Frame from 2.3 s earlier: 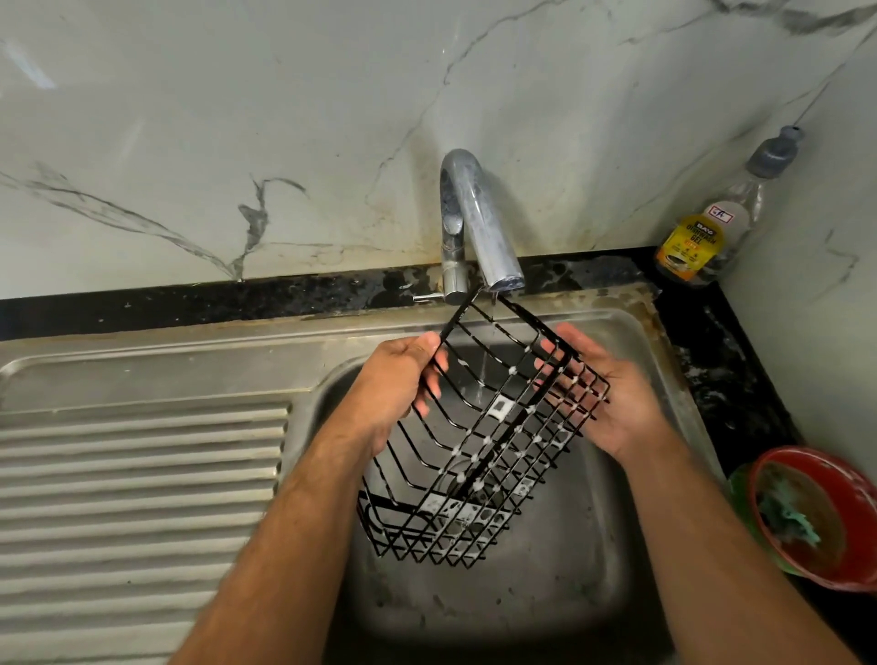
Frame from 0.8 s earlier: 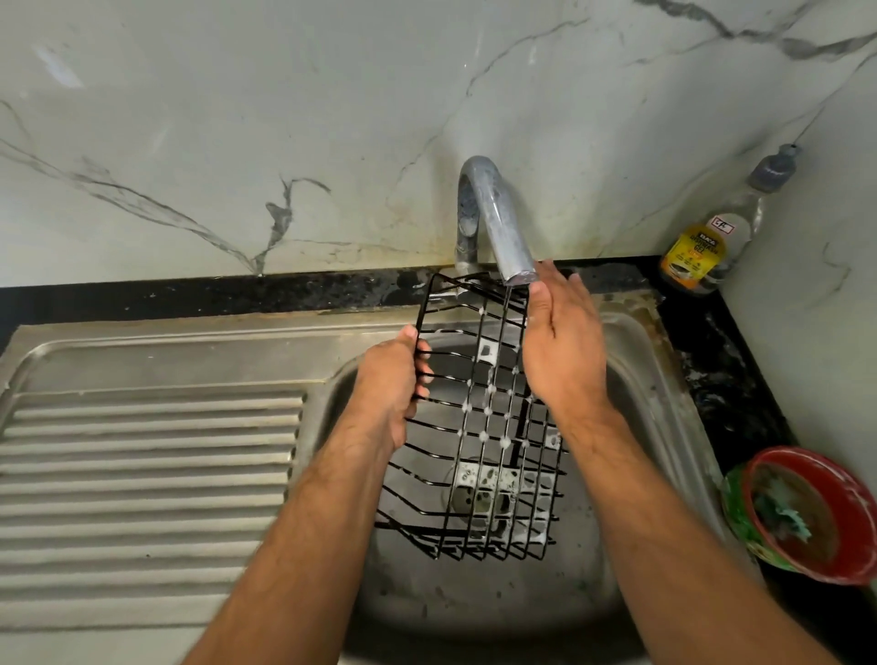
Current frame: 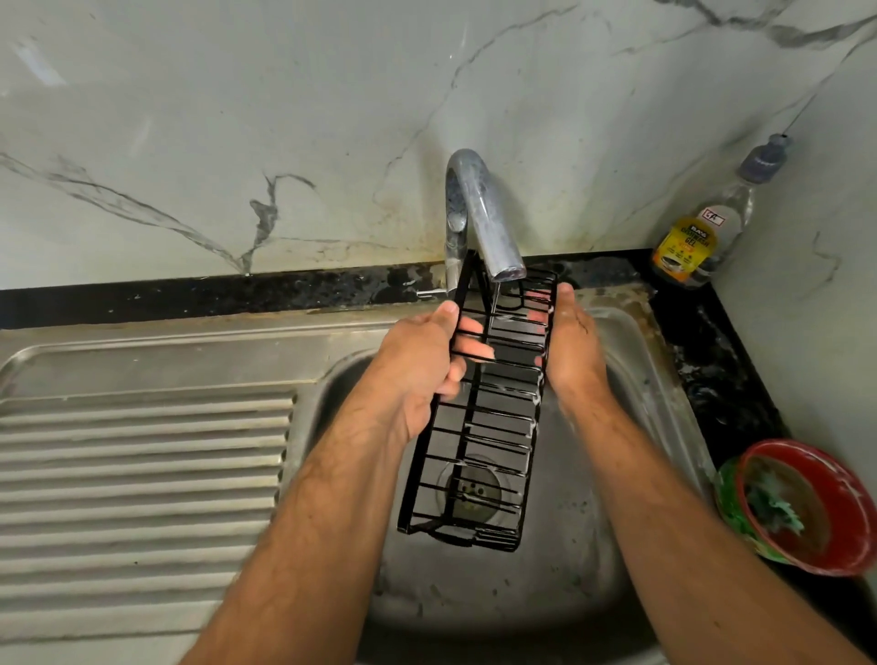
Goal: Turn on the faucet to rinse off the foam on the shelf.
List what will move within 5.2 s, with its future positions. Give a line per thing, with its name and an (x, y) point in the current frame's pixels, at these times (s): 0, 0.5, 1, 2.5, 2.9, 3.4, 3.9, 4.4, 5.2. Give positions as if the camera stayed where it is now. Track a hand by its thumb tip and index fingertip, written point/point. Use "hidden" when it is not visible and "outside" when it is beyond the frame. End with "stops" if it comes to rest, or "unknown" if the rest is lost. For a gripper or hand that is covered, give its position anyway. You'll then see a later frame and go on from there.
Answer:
black wire basket shelf: (484, 409) (475, 416) (487, 414) (477, 399) (489, 407) (468, 409) (495, 412) (459, 397) (469, 396)
left hand: (446, 307)/(474, 332) (430, 320)/(460, 347) (440, 318)/(472, 346) (432, 310)/(468, 327) (466, 303)/(498, 310) (456, 299)/(503, 302) (478, 301)/(515, 312) (420, 271)/(475, 277) (400, 287)/(456, 287)
right hand: (564, 280)/(530, 294) (554, 277)/(521, 292) (564, 272)/(523, 285) (550, 245)/(522, 262) (551, 263)/(523, 292) (529, 258)/(501, 299) (529, 262)/(498, 301) (481, 294)/(500, 248) (480, 359)/(480, 308)

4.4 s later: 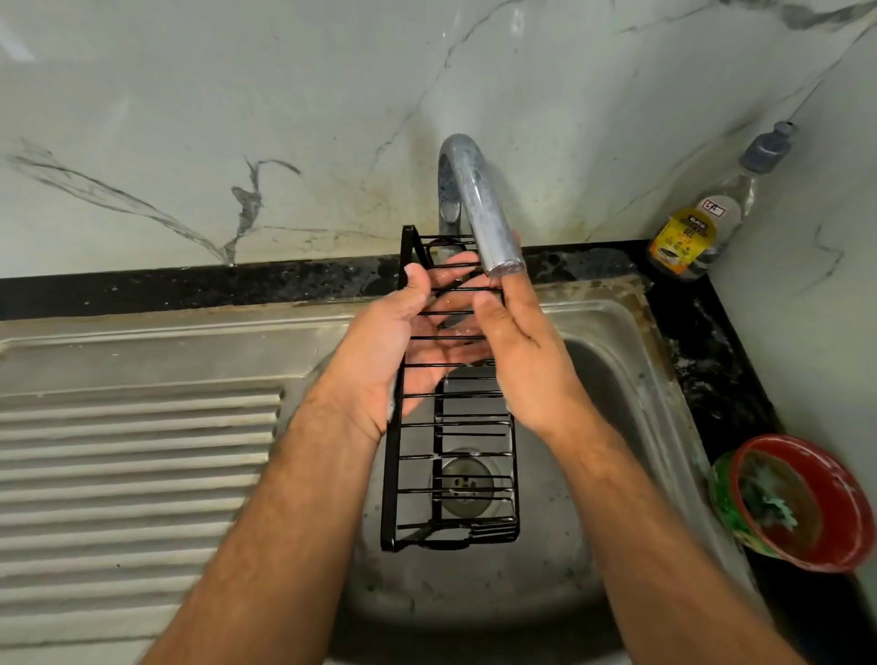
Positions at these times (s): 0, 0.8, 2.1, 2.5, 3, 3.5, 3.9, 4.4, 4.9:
black wire basket shelf: (452, 395) (463, 393) (482, 398) (482, 426) (507, 351) (491, 334) (490, 340) (495, 334) (524, 361)
left hand: (411, 264)/(469, 270) (390, 281)/(449, 280) (396, 276)/(453, 275) (447, 272)/(474, 298) (477, 294)/(469, 290) (478, 309)/(486, 287) (527, 365)/(487, 280) (496, 355)/(381, 268) (471, 316)/(454, 311)
right hand: (476, 289)/(495, 240) (475, 356)/(474, 302) (474, 379)/(468, 275) (482, 394)/(477, 330) (499, 306)/(565, 298) (506, 300)/(551, 285) (514, 308)/(544, 308) (524, 317)/(552, 322) (557, 331)/(584, 341)

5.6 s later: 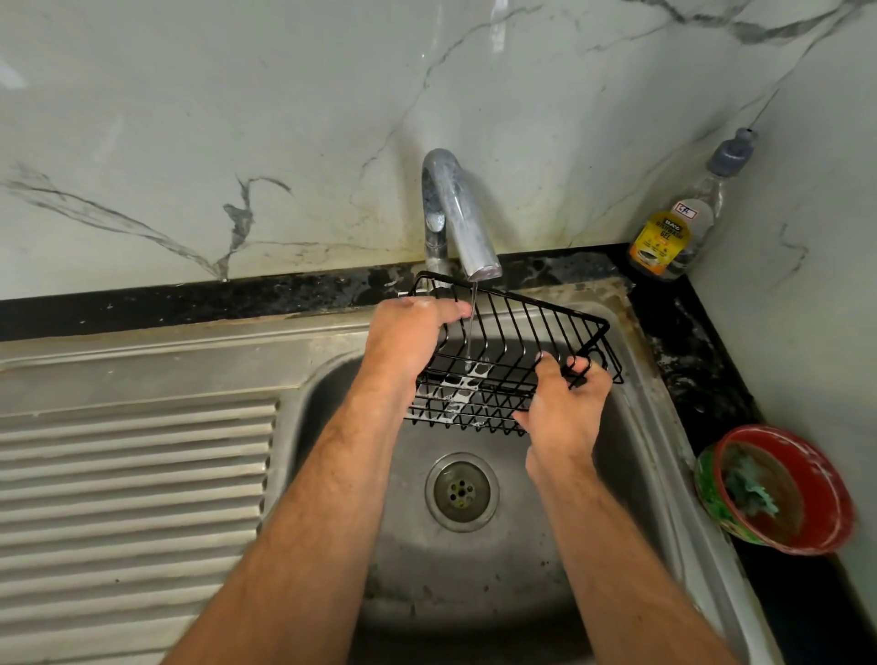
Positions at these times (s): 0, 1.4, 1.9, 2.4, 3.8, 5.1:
black wire basket shelf: (502, 355) (503, 380) (481, 373) (473, 386) (482, 410) (466, 412)
left hand: (468, 306)/(473, 306) (440, 273)/(472, 309) (399, 298)/(428, 313) (389, 313)/(425, 335) (521, 304)/(490, 333) (376, 327)/(376, 310)
right hand: (546, 355)/(567, 358) (445, 322)/(444, 276) (416, 334)/(415, 290) (449, 334)/(470, 295) (547, 298)/(516, 357) (477, 368)/(489, 289)

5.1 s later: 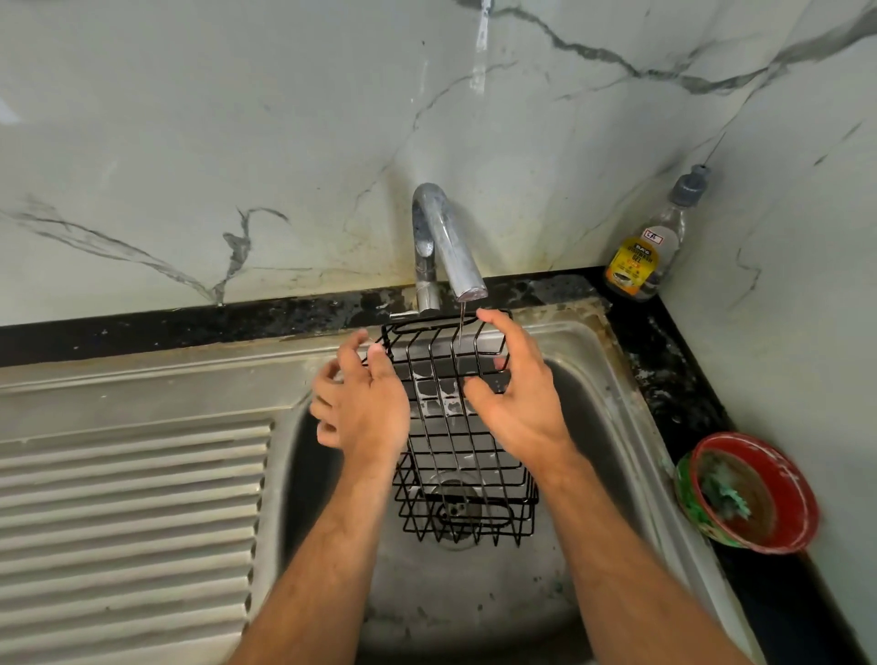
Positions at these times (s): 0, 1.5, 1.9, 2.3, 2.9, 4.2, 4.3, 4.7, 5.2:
black wire basket shelf: (458, 425) (483, 393) (478, 374) (480, 362) (471, 360) (460, 366) (455, 367) (462, 346) (472, 336)
left hand: (371, 346)/(370, 330) (427, 388)/(396, 348) (428, 381)/(386, 344) (434, 376)/(389, 335) (418, 381)/(378, 341) (409, 394)/(366, 355) (409, 389)/(364, 352) (405, 379)/(362, 345) (417, 373)/(374, 338)
right hand: (467, 383)/(476, 309) (447, 388)/(445, 342) (439, 380)/(424, 338) (447, 377)/(457, 328) (439, 389)/(429, 358) (485, 357)/(482, 327) (506, 334)/(514, 307) (430, 414)/(423, 380) (427, 419)/(420, 384)

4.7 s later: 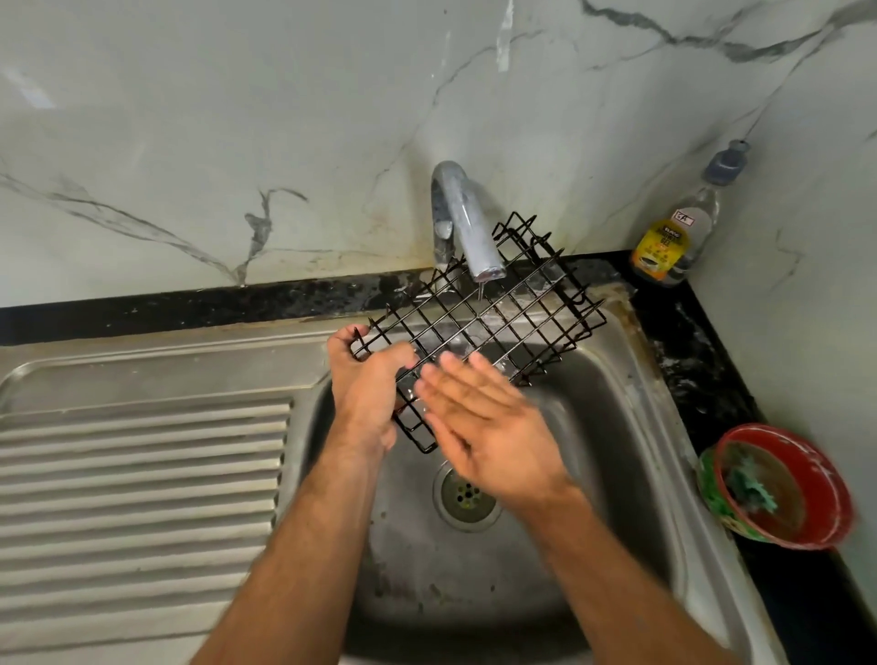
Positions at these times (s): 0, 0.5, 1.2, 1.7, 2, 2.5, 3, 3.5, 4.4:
black wire basket shelf: (480, 329) (489, 319) (470, 338) (450, 363) (456, 364) (496, 335) (511, 368) (502, 376) (477, 372)
left hand: (421, 361)/(379, 326) (433, 355)/(390, 320) (415, 375)/(369, 338) (399, 392)/(355, 364) (409, 399)/(363, 367) (427, 370)/(390, 329) (431, 391)/(409, 358) (403, 324)/(433, 343) (433, 391)/(443, 321)
right hand: (445, 396)/(439, 362) (442, 401)/(436, 366) (475, 361)/(476, 327) (441, 390)/(441, 355) (494, 323)/(523, 275) (424, 382)/(421, 324) (464, 391)/(449, 317) (483, 347)/(493, 286) (453, 355)/(445, 317)

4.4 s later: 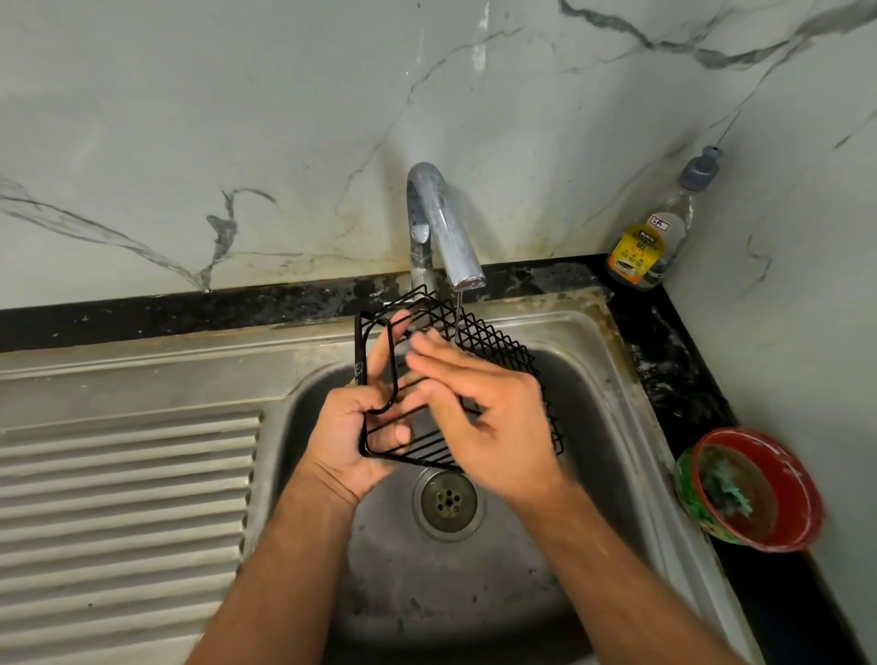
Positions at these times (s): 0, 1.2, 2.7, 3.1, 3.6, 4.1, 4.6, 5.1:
black wire basket shelf: (456, 383) (446, 396) (462, 353) (434, 351) (454, 366) (438, 361) (429, 367) (424, 384)
left hand: (411, 404)/(420, 330) (393, 434)/(405, 352) (396, 365)/(356, 322) (370, 372)/(328, 336) (384, 394)/(344, 346) (370, 393)/(326, 351) (360, 405)/(322, 372) (366, 444)/(335, 422)
right hand: (432, 367)/(423, 327) (404, 370)/(414, 311) (409, 353)/(424, 286) (451, 353)/(495, 287) (439, 401)/(473, 335) (452, 397)/(506, 328) (437, 398)/(455, 336) (471, 339)/(535, 290)

